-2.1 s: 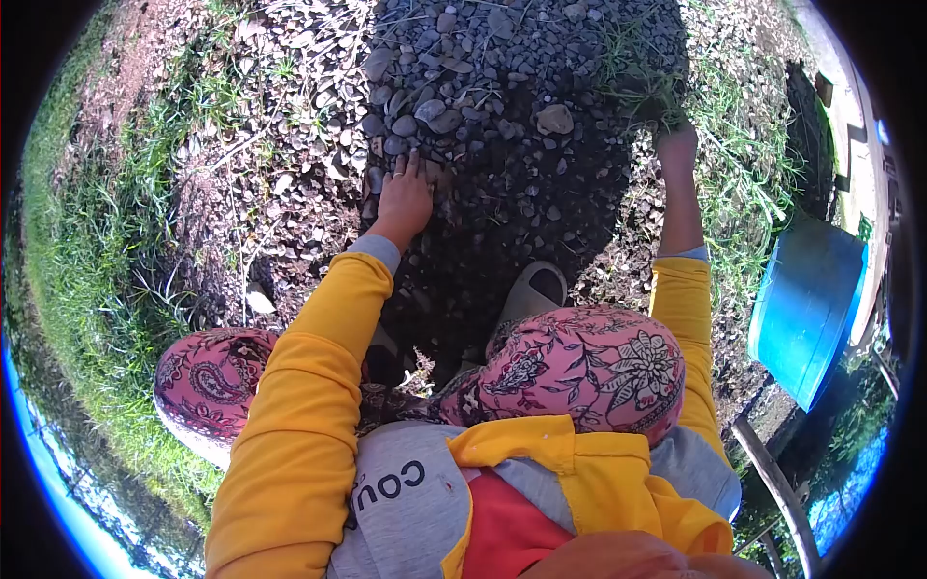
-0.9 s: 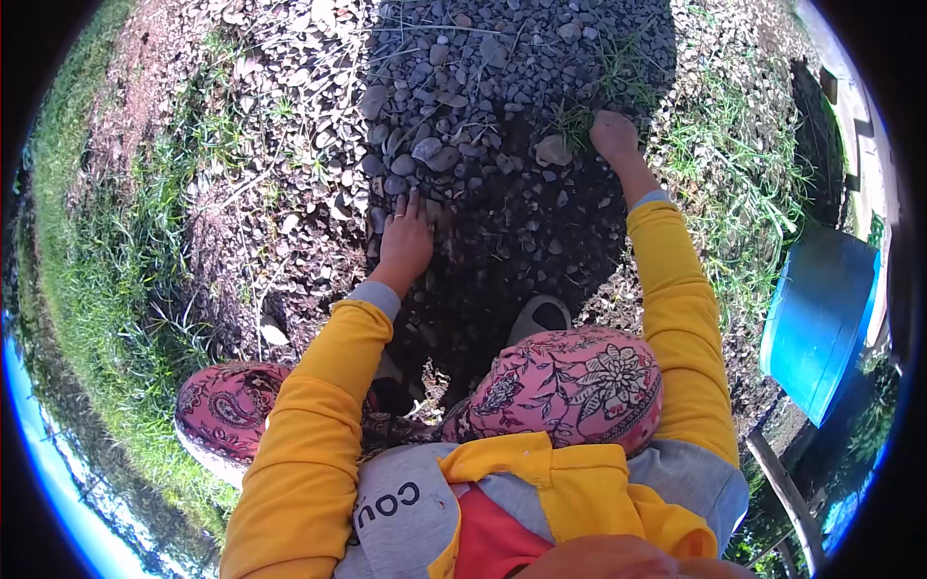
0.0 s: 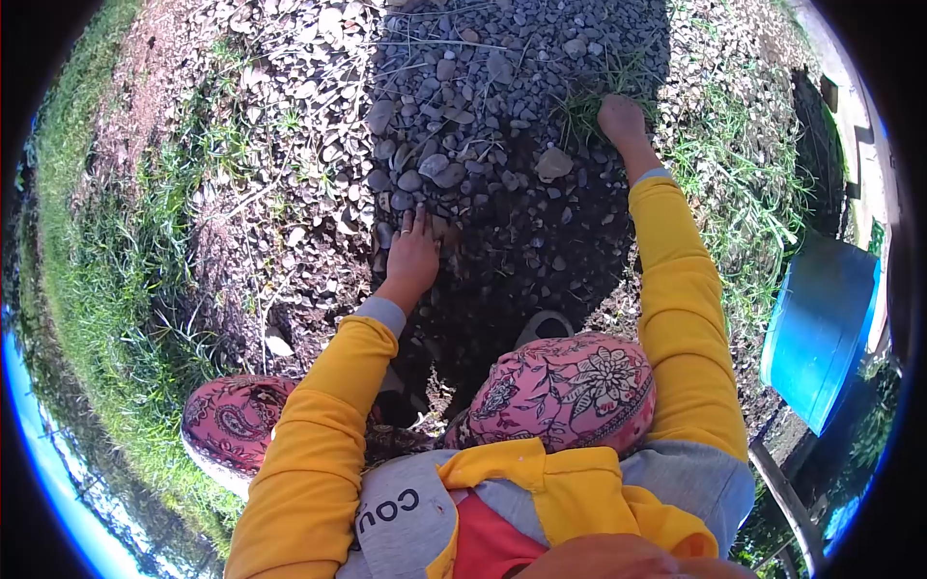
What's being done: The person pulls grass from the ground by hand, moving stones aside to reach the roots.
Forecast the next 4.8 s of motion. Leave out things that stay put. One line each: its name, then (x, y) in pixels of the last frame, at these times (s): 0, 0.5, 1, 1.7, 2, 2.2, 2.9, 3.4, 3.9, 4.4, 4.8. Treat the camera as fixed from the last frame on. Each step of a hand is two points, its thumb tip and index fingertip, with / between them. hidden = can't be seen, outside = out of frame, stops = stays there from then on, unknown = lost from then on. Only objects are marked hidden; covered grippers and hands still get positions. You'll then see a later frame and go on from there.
clump of grass with soil: (584, 114) (594, 104) (598, 103) (616, 136) (665, 64) (616, 101) (578, 138) (584, 146) (614, 182) (618, 173) (627, 122)
right hand: (606, 104)/(605, 104) (620, 92)/(619, 88) (626, 103)/(630, 101) (638, 142)/(639, 139) (656, 97)/(658, 93) (625, 96)/(624, 101) (590, 155)/(599, 151) (596, 160)/(604, 157) (639, 187)/(642, 174) (641, 172)/(639, 165) (653, 111)/(656, 113)

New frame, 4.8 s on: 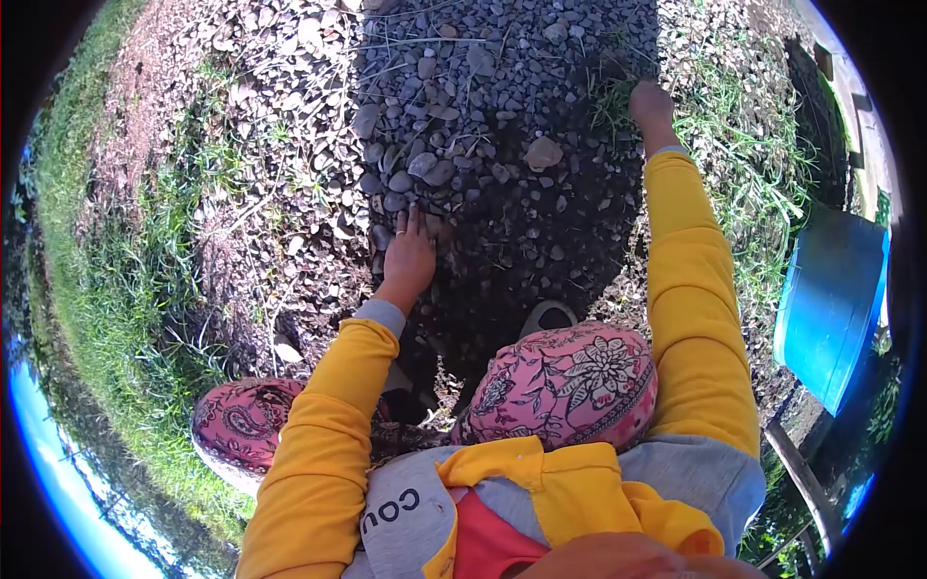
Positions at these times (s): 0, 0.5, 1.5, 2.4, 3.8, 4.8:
clump of grass with soil: (616, 103) (619, 103) (624, 91) (690, 464) hidden hidden
left hand: (427, 241)/(419, 215) (431, 241)/(421, 212) (431, 241)/(420, 216) (427, 236)/(421, 213) (766, 225)/(760, 184) (664, 249)/(662, 243)
right hand: (641, 90)/(645, 92) (643, 99)/(645, 98) (644, 105)/(644, 104) (677, 471)/(674, 478) (752, 411)/(753, 404) (712, 262)/(715, 253)

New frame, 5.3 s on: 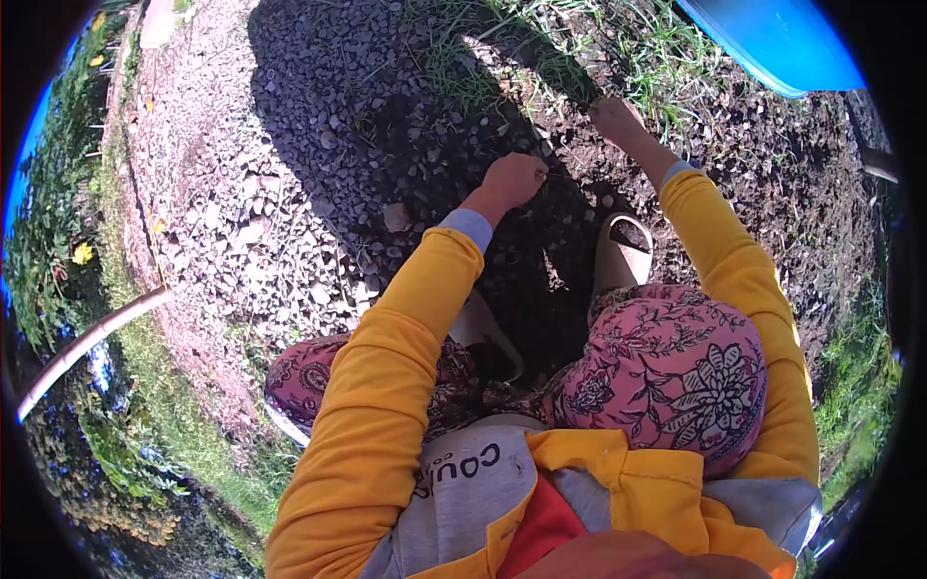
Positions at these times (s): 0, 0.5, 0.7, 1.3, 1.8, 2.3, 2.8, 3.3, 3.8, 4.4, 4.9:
small handful of grass and weeds: hidden (612, 142) (609, 117) (643, 100) (592, 101) (586, 116) (608, 114) (632, 94) (614, 134) (635, 117) (637, 78)
small knife: hidden hidden (540, 129) (527, 148) (532, 148) (538, 148) (539, 154) (544, 132) stops
left hand: (541, 176)/(543, 171) (559, 167)/(560, 164) (559, 160)/(558, 153) (535, 173)/(532, 164) (535, 176)/(531, 169) (546, 177)/(541, 167) (546, 185)/(544, 177) (564, 170)/(557, 162) (566, 166)/(564, 157) (559, 164)/(556, 157) (560, 162)/(556, 154)
right hand: (590, 108)/(595, 112) (621, 170)/(622, 168) (609, 114)/(609, 110) (631, 101)/(632, 107) (600, 108)/(607, 113) (597, 123)/(597, 127) (619, 128)/(616, 128) (654, 101)/(658, 100) (622, 151)/(620, 151) (634, 124)/(636, 122) (644, 92)/(641, 91)

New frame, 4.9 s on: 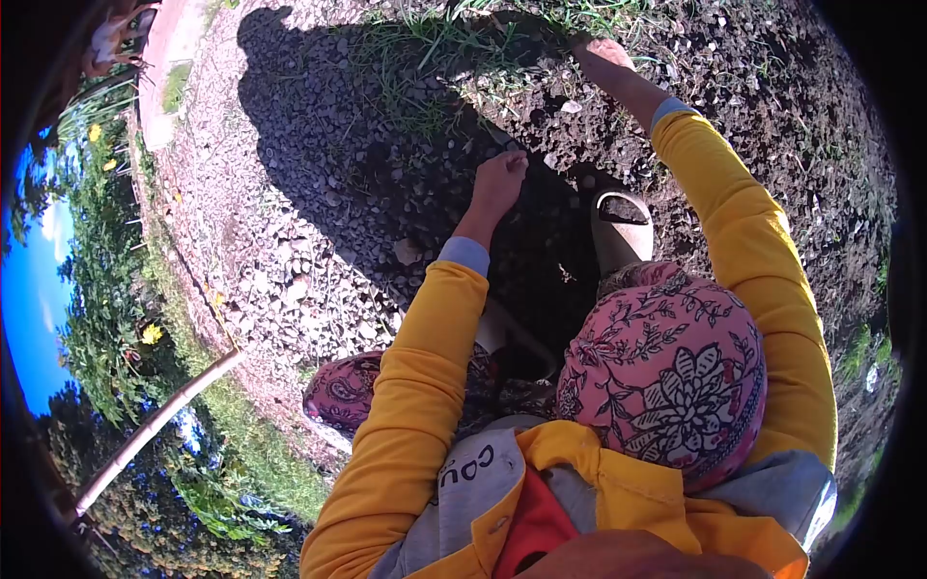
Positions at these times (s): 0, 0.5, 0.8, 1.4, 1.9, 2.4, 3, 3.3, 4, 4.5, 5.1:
small handful of grass and weeds: (574, 45) (590, 44) (581, 47) (585, 59) (588, 62) (660, 84) (568, 59) (575, 49) (651, 75) (611, 72) (589, 80)
right hand: (586, 56)/(584, 56) (603, 50)/(606, 51) (587, 54)/(599, 54) (583, 69)/(595, 64) (588, 62)/(599, 69) (661, 82)/(672, 88) (581, 70)/(578, 68) (580, 46)/(582, 56) (656, 69)/(661, 69) (613, 73)/(613, 72) (601, 86)/(601, 86)

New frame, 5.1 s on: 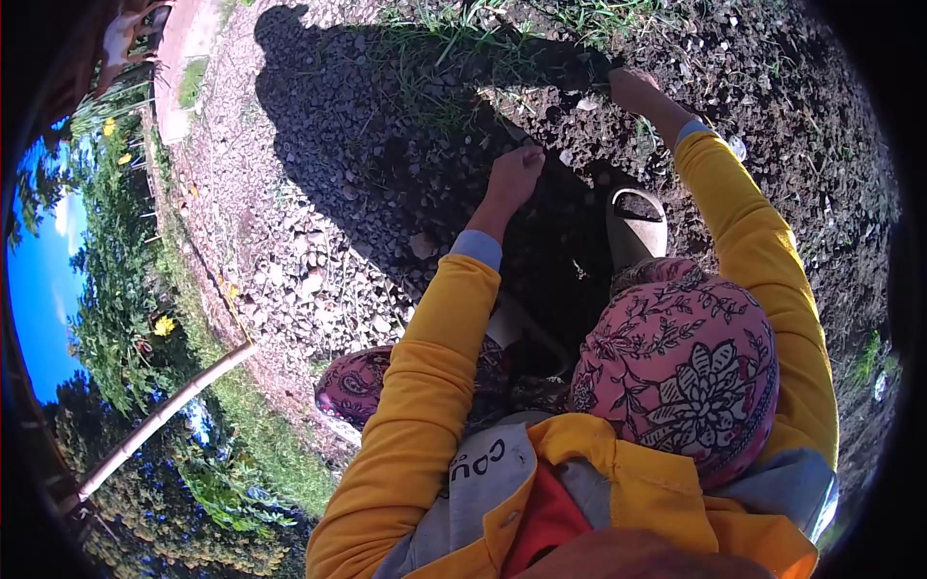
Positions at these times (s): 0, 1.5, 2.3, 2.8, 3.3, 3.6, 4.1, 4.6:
small handful of grass and weeds: (604, 78) (696, 120) (682, 95) (679, 144) (669, 145) (722, 104) (841, 221) hidden
left hand: (540, 158)/(537, 148) (544, 156)/(543, 151) (545, 154)/(544, 149) (544, 151)/(541, 148) (545, 153)/(543, 149) (542, 152)/(541, 148) (528, 149)/(526, 146) (487, 120)/(489, 117)
right hand: (616, 84)/(615, 84) (694, 117)/(698, 117) (669, 95)/(669, 94) (681, 149)/(689, 152) (678, 154)/(680, 153) (715, 106)/(722, 98) (798, 238)/(800, 230) (712, 216)/(714, 203)

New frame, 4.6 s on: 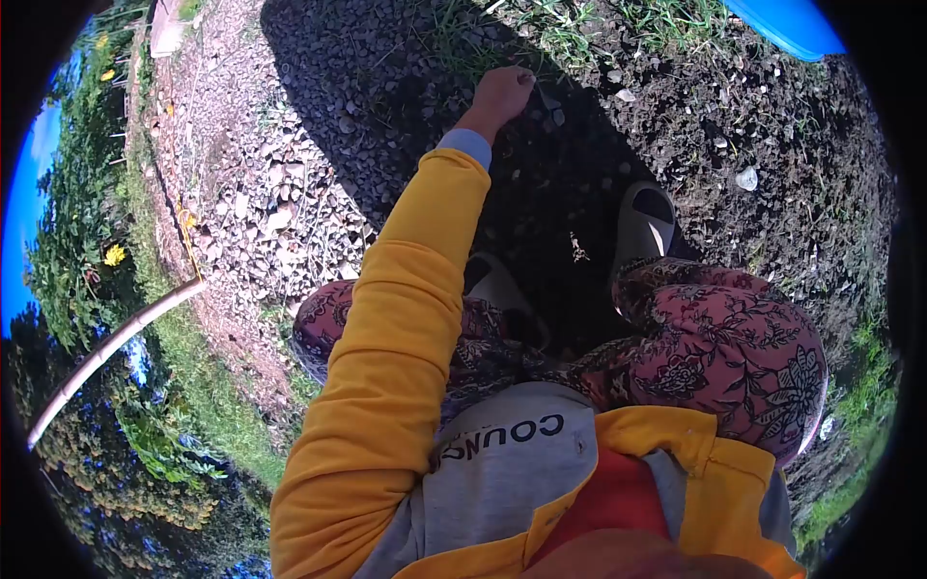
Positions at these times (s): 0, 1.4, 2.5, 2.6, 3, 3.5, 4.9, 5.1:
low wooden stool: hidden (636, 266) (592, 269) stops
left hand: (532, 80)/(531, 78) (360, 84)/(363, 77) (521, 119)/(516, 122) (529, 118)/(523, 121) (523, 112)/(517, 116) (503, 66)/(504, 63) (486, 53)/(481, 58) (462, 37)/(457, 43)
right hand: (720, 231)/(723, 219) (721, 188)/(717, 182) (615, 59)/(610, 56) (596, 75)/(588, 72) (534, 80)/(524, 69) (544, 88)/(539, 80) (577, 81)/(582, 82) (576, 86)/(581, 82)

